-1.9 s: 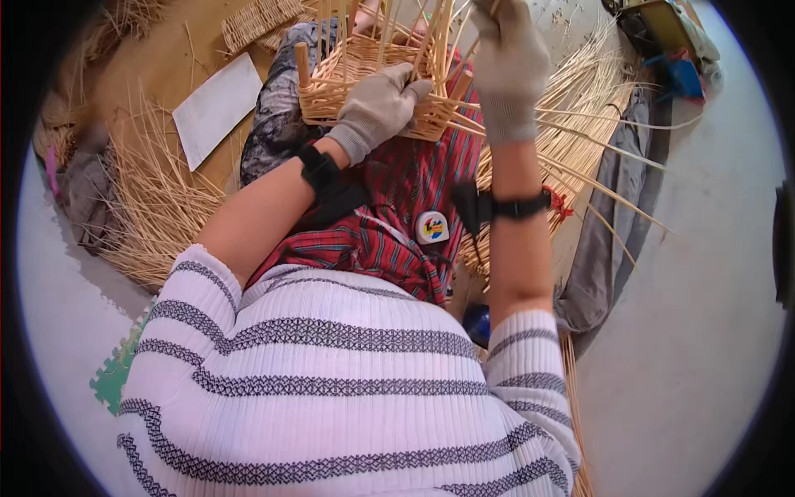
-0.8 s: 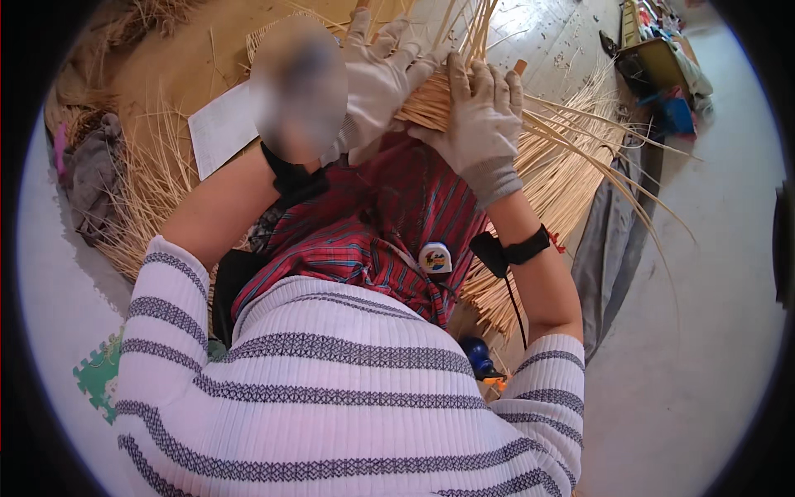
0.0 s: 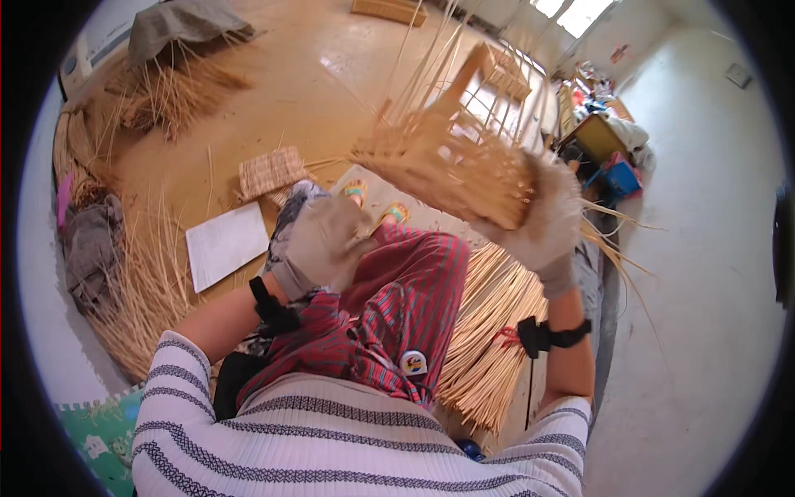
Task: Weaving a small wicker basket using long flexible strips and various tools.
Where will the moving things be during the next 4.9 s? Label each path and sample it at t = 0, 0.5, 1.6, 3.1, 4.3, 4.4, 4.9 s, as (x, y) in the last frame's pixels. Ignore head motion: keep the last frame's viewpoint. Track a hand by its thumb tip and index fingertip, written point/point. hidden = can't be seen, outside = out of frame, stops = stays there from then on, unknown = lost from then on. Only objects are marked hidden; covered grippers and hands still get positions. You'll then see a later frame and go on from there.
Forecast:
unfinished wicker basket: (447, 159) (529, 57) (379, 219) (373, 215) (380, 225) (385, 225) (388, 219)
left hand: (365, 249)/(378, 208) (403, 64)/outside (359, 246)/(368, 212) (422, 259)/(427, 229) (382, 149)/(384, 165) (386, 161)/(392, 172) (376, 234)/(390, 194)
right hand: (481, 223)/(526, 156) (526, 145)/(542, 133) (380, 253)/(410, 221) (437, 184)/(424, 190) (450, 170)/(460, 162) (429, 137)/(434, 125) (416, 202)/(432, 185)

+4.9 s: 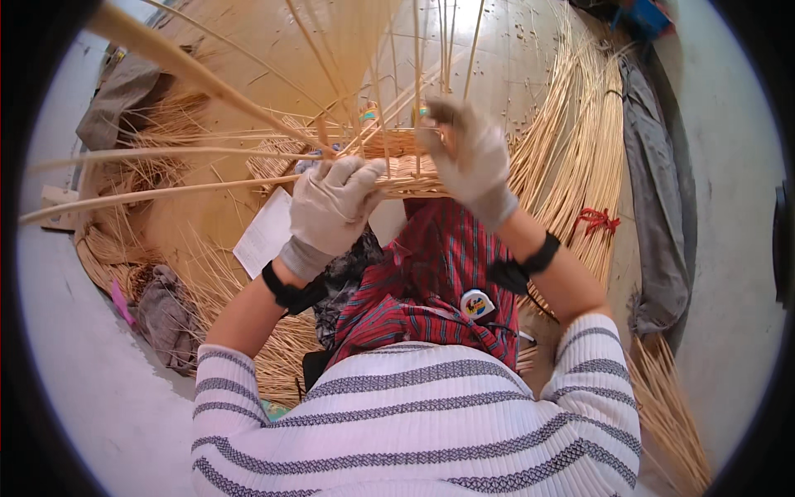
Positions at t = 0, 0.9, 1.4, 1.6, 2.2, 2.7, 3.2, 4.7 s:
unfinished wicker basket: (391, 164) (381, 166) (381, 166) (381, 166) (389, 165) (382, 168) (382, 167) (376, 170)
long wicker strip: hidden (527, 182) (525, 149) (495, 201) (571, 162) (535, 134) (408, 90) (502, 126)
left hand: (384, 190)/(376, 138) (386, 228)/(392, 213) (436, 247)/(449, 243) (471, 249)/(485, 231) (373, 150)/(397, 128) (412, 153)/(414, 168) (422, 156)/(411, 164) (445, 200)/(431, 133)
right hand: (412, 132)/(425, 100) (501, 220)/(506, 213) (513, 213)/(504, 208) (469, 286)/(460, 282) (540, 156)/(542, 144) (506, 139)/(502, 137) (415, 82)/(413, 77) (522, 110)/(496, 112)

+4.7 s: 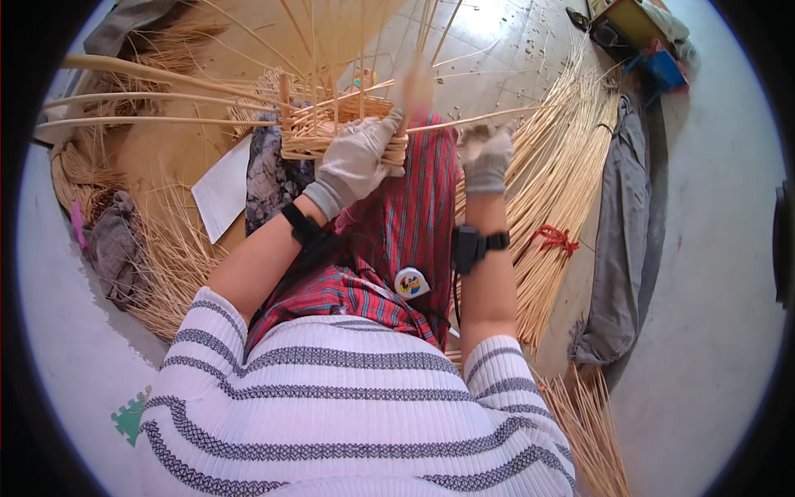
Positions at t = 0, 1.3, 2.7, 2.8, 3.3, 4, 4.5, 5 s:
long wicker strip: (478, 118) (371, 36) hidden hidden hidden hidden hidden hidden
small bunch of wicker strips: hidden hidden (489, 161) (489, 157) (474, 171) (523, 167) (475, 161) (363, 231)
left hand: (400, 173)/(402, 103) (394, 63)/(393, 54) (372, 259)/(379, 261) (373, 258)/(380, 260) (375, 266)/(375, 269) (408, 237)/(410, 251) (421, 192)/(428, 196) (301, 239)/(293, 224)
right hand: (502, 107)/(476, 104) (374, 122)/(393, 114) (443, 188)/(446, 190) (445, 186)/(448, 189) (445, 187)/(439, 191) (518, 197)/(504, 194) (453, 178)/(442, 191) (467, 145)/(464, 135)

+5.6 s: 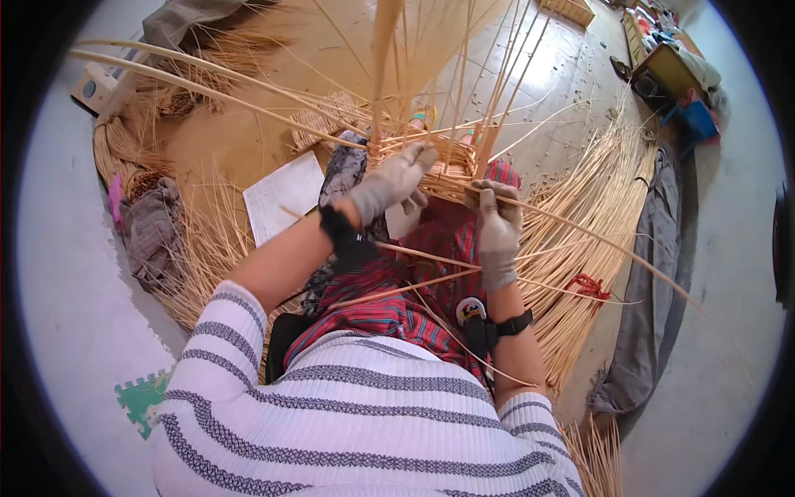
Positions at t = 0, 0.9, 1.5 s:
long wicker strip: (571, 225) (498, 154) (573, 193)
left hand: (429, 164)/(430, 158) (439, 157)/(432, 165) (404, 149)/(408, 157)
right hand: (486, 192)/(489, 186) (510, 140)/(501, 137) (532, 188)/(509, 194)

